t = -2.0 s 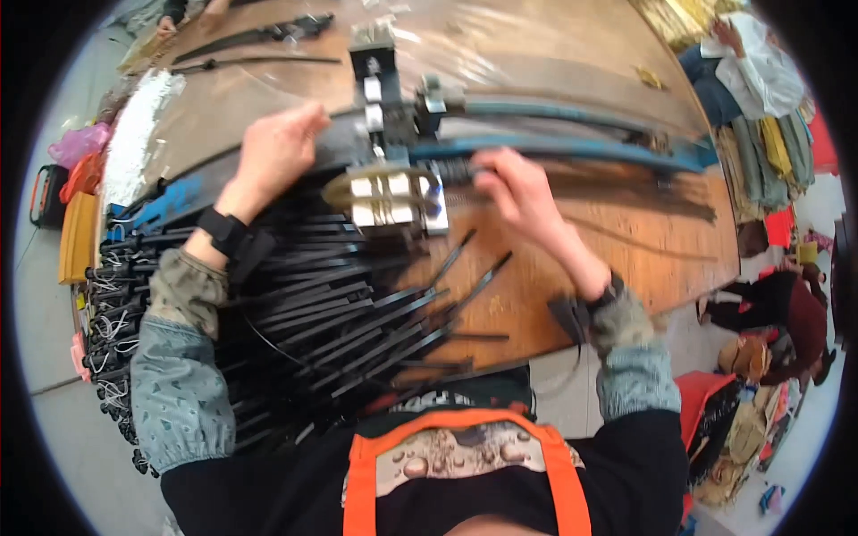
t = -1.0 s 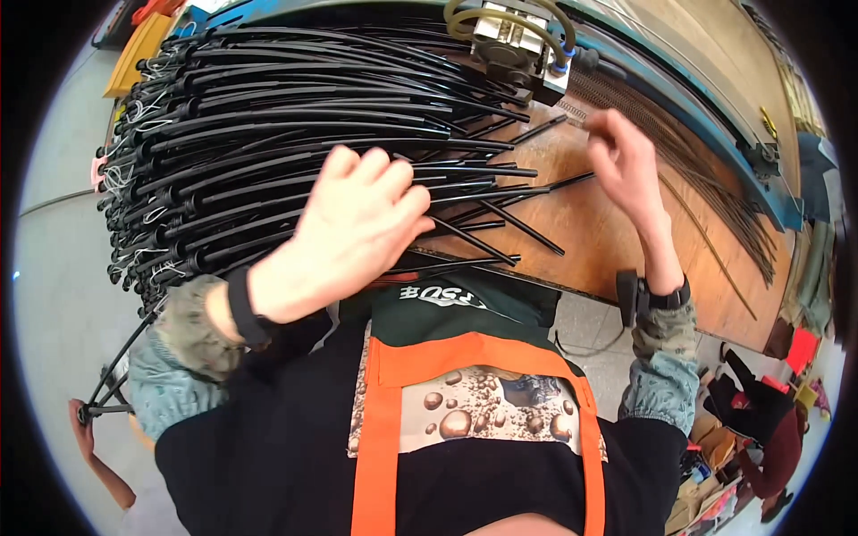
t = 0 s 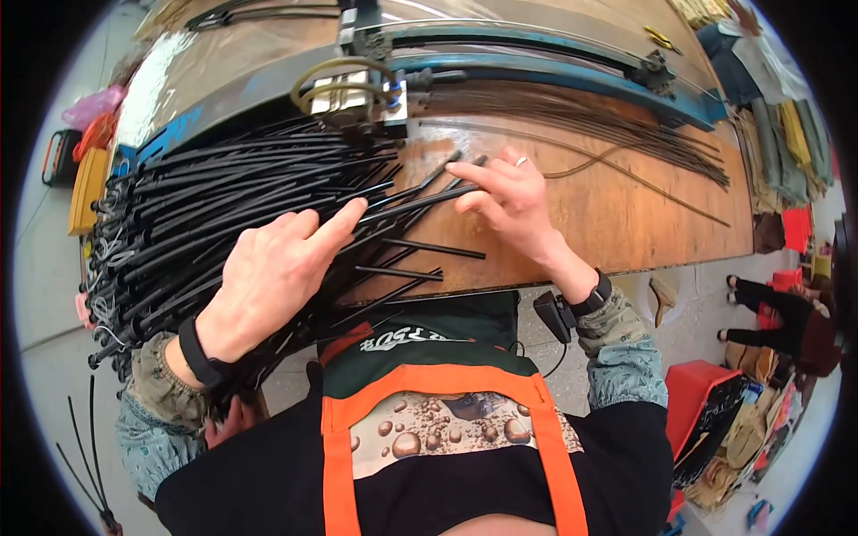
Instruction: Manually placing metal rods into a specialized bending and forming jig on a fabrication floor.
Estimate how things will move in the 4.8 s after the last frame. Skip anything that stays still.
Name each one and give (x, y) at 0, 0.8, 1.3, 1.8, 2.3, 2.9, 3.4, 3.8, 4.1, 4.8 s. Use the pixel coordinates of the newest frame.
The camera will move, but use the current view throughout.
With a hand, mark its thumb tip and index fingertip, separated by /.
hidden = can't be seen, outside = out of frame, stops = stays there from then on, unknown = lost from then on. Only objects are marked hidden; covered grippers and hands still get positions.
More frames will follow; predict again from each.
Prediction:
black umbrella shaft: (295, 241) (400, 34) (346, 38) (266, 65) (145, 49) (138, 112) (229, 64) (217, 85) (234, 79) (250, 77)
long thin coil spring: (556, 174) (603, 114) (570, 99) (532, 80) outside (289, 9) (492, 30) (482, 29) (487, 40) hidden
left hand: (328, 246)/(349, 211) (408, 58)/(442, 43) (314, 45)/(348, 24) (269, 78)/(295, 44) (163, 43)/(161, 27) (140, 113)/(140, 99) (313, 48)/(305, 46) (315, 47)/(301, 56) (320, 52)/(312, 58) (310, 49)/(302, 54)
right hand: (456, 202)/(457, 165) (553, 82)/(567, 69) (494, 64)/(495, 51) (493, 79)/(498, 49) (441, 25)/(439, 16) (316, 45)/(332, 37) (550, 36)/(554, 39) (532, 33)/(540, 34) (540, 44)/(543, 41) (459, 108)/(462, 95)

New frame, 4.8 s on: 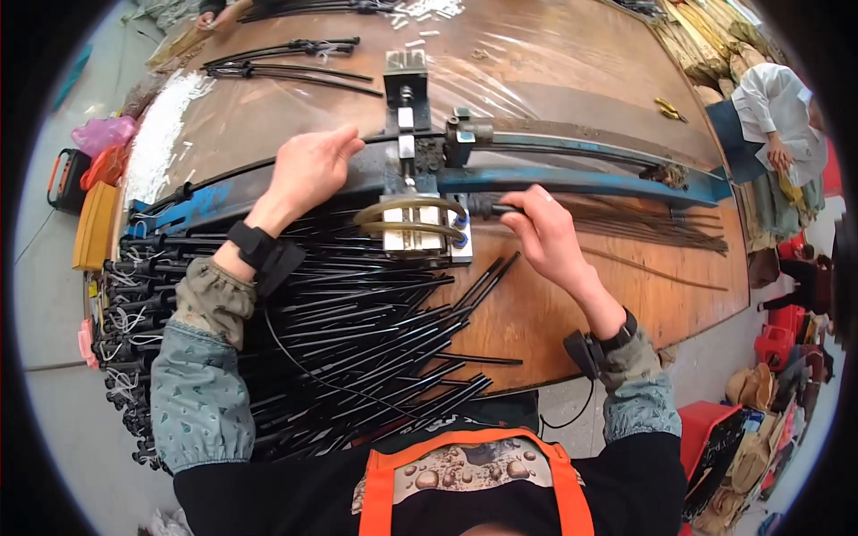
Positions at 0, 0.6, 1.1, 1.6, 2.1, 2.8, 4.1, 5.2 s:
black umbrella shaft: (288, 158) hidden hidden hidden hidden (261, 92) stops
black umbrella shaft: hidden hidden (326, 422) (320, 402) (352, 363) (393, 161) (76, 214) (132, 192)
long thin coil spring: hidden (599, 232) (597, 313) (603, 338) (643, 309) (630, 262) (321, 30) (268, 57)
left hand: (351, 133)/(341, 136) (288, 150)/(294, 126) (362, 398)/(359, 399) (384, 396)/(381, 388) (383, 357)/(414, 334) (434, 180)/(463, 158) (89, 209)/(84, 184) (146, 190)/(143, 159)
right hand: (502, 216)/(504, 203) (524, 216)/(508, 197) (484, 329)/(465, 317) (492, 315)/(482, 307) (487, 321)/(487, 296) (560, 206)/(570, 176) (434, 84)/(429, 94) (343, 139)/(346, 128)

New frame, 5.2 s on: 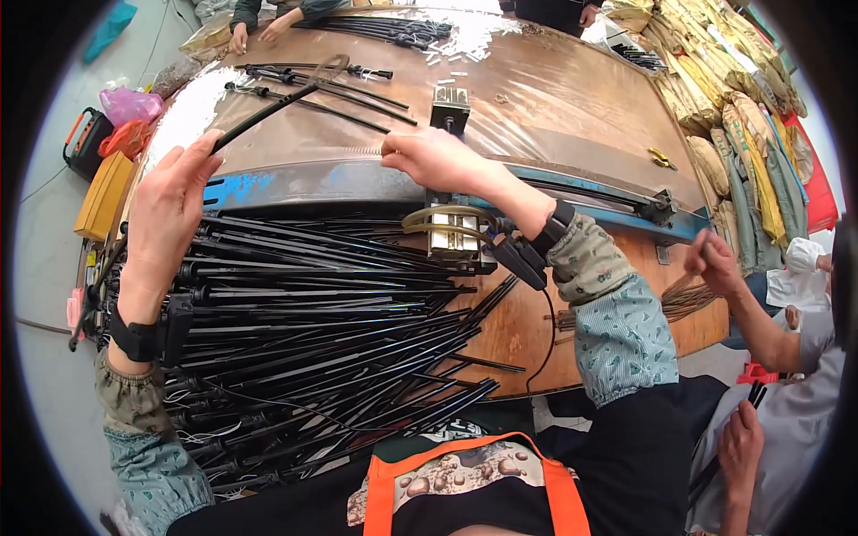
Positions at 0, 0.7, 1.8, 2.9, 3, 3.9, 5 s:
black umbrella shaft: (198, 154) (243, 158) (295, 160) (186, 176) (192, 185) (272, 172) (316, 165)
long thin coil spring: (335, 74) (534, 160) (541, 174) (351, 134) (351, 136) (520, 165) (502, 168)
left hand: (212, 157)/(218, 127) (326, 142)/(331, 126) (378, 166)/(379, 156) (225, 168)/(230, 147) (230, 179)/(236, 158) (334, 173)/(336, 160) (396, 165)/(386, 163)
right hand: (388, 161)/(390, 152) (590, 184)/(592, 185) (609, 188)/(609, 186) (360, 131)/(357, 143) (361, 133)/(362, 143) (560, 178)/(567, 173) (540, 180)/(537, 167)

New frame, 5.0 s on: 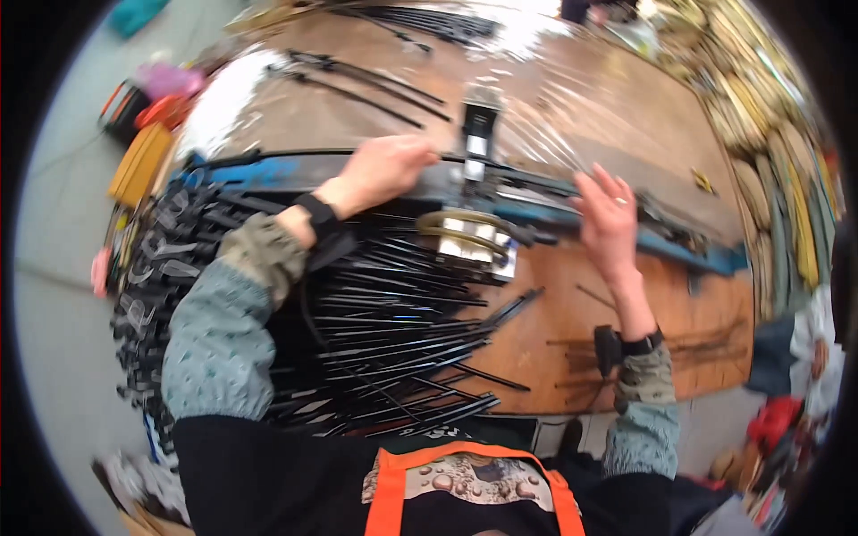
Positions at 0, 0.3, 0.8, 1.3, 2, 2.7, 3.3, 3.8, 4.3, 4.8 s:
black umbrella shaft: (351, 153) (363, 151) (394, 147) hidden hidden hidden hidden hidden hidden hidden
black umbrella shaft: hidden hidden hidden hidden (340, 256) (455, 289) (478, 242) (487, 189) (409, 190) (384, 183)
long thin coil spring: hidden hidden hidden hidden (649, 331) (687, 335) (670, 313) (642, 287) (619, 268) (604, 221)
left hand: (432, 161)/(423, 158) (434, 157)/(423, 154) (438, 149)/(429, 147) (344, 253)/(340, 238) (349, 260)/(364, 252) (472, 305)/(498, 288) (500, 250)/(532, 246) (512, 206)/(543, 195) (437, 209)/(472, 191) (413, 196)/(434, 176)
right hand: (581, 196)/(579, 181) (583, 249)/(587, 225) (554, 252)/(559, 247) (578, 286)/(579, 276) (576, 297)/(573, 287) (572, 323)/(571, 317) (611, 287)/(636, 264) (610, 249)/(637, 224) (584, 252)/(590, 230) (596, 257)/(603, 229)

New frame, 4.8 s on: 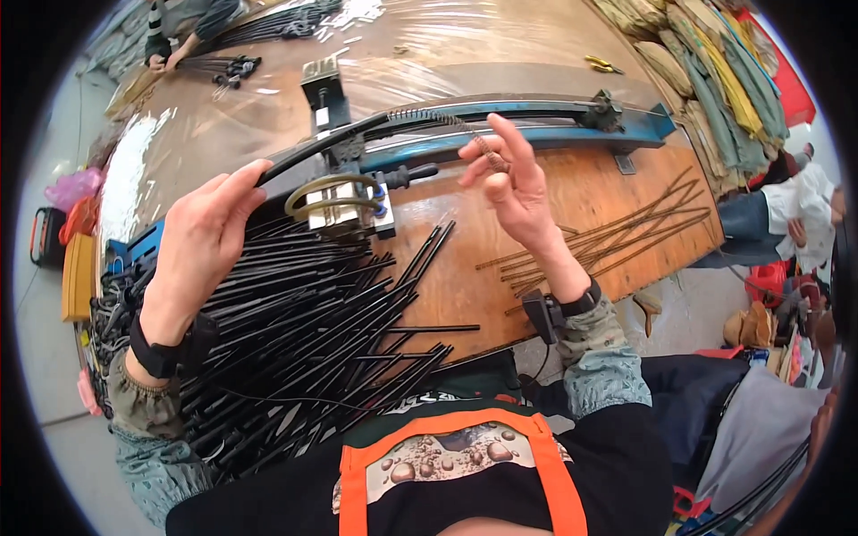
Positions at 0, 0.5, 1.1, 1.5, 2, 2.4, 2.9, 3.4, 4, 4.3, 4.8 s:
black umbrella shaft: (228, 198) (225, 244) (208, 205) (112, 211) (126, 218) (185, 194) (210, 180) (219, 182) (245, 165) hidden hidden
long thin coil spring: (463, 127) (470, 189) (440, 120) (338, 41) (257, 106) (420, 105) (434, 106) (407, 115) hidden hidden hidden
left hand: (258, 195)/(268, 168) (260, 249)/(267, 228) (228, 205)/(238, 174) (127, 201)/(122, 186) (135, 215)/(129, 201) (237, 173)/(239, 161) (287, 148)/(277, 153) (285, 153)/(275, 158) (275, 147)/(274, 147) (225, 131)/(229, 120) (363, 405)/(355, 410)
right hand: (467, 165)/(462, 135) (428, 191)/(422, 183) (469, 151)/(462, 134) (321, 106)/(318, 103) (287, 142)/(291, 135) (475, 101)/(479, 103) (485, 102)/(491, 103) (460, 120)/(450, 104) (425, 173)/(422, 160) (526, 319)/(534, 301) (518, 281)/(506, 277)

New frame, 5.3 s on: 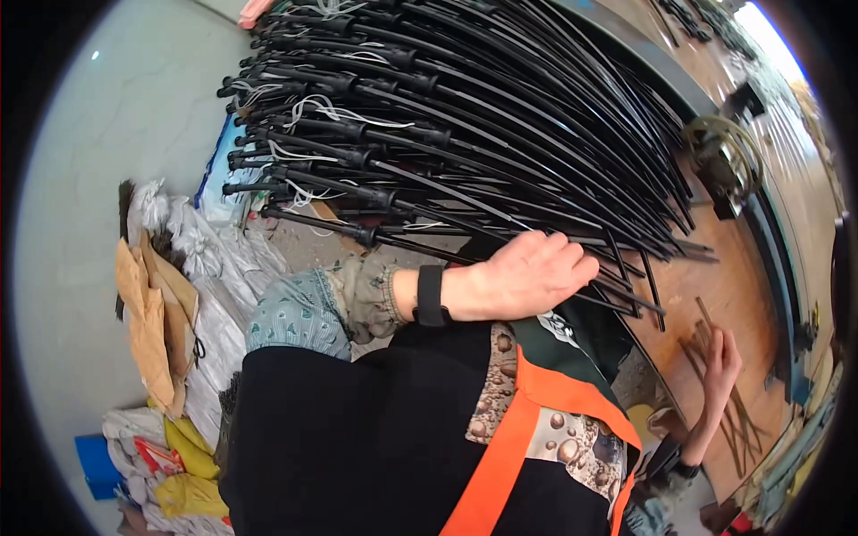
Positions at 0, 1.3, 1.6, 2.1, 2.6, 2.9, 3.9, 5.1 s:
black umbrella shaft: (463, 261) (774, 219) (771, 182) (737, 129) (712, 47) outside (640, 14) (648, 34)
long thin coil spring: (724, 362) (762, 390) (763, 359) (775, 321) (779, 224) hidden (767, 209) hidden
left hand: (566, 278)/(567, 272) (767, 236)/(779, 247) (766, 204)/(779, 214) (731, 157)/(752, 167) (716, 71)/(733, 72) outside (689, 71)/(684, 64) (695, 80)/(682, 73)
right hand: (710, 326)/(707, 324) (758, 340)/(780, 338) (771, 310)/(784, 309) (777, 278)/(784, 270) (780, 262)/(790, 254) (752, 121)/(748, 112) (792, 245)/(793, 250) (749, 241)/(761, 225)

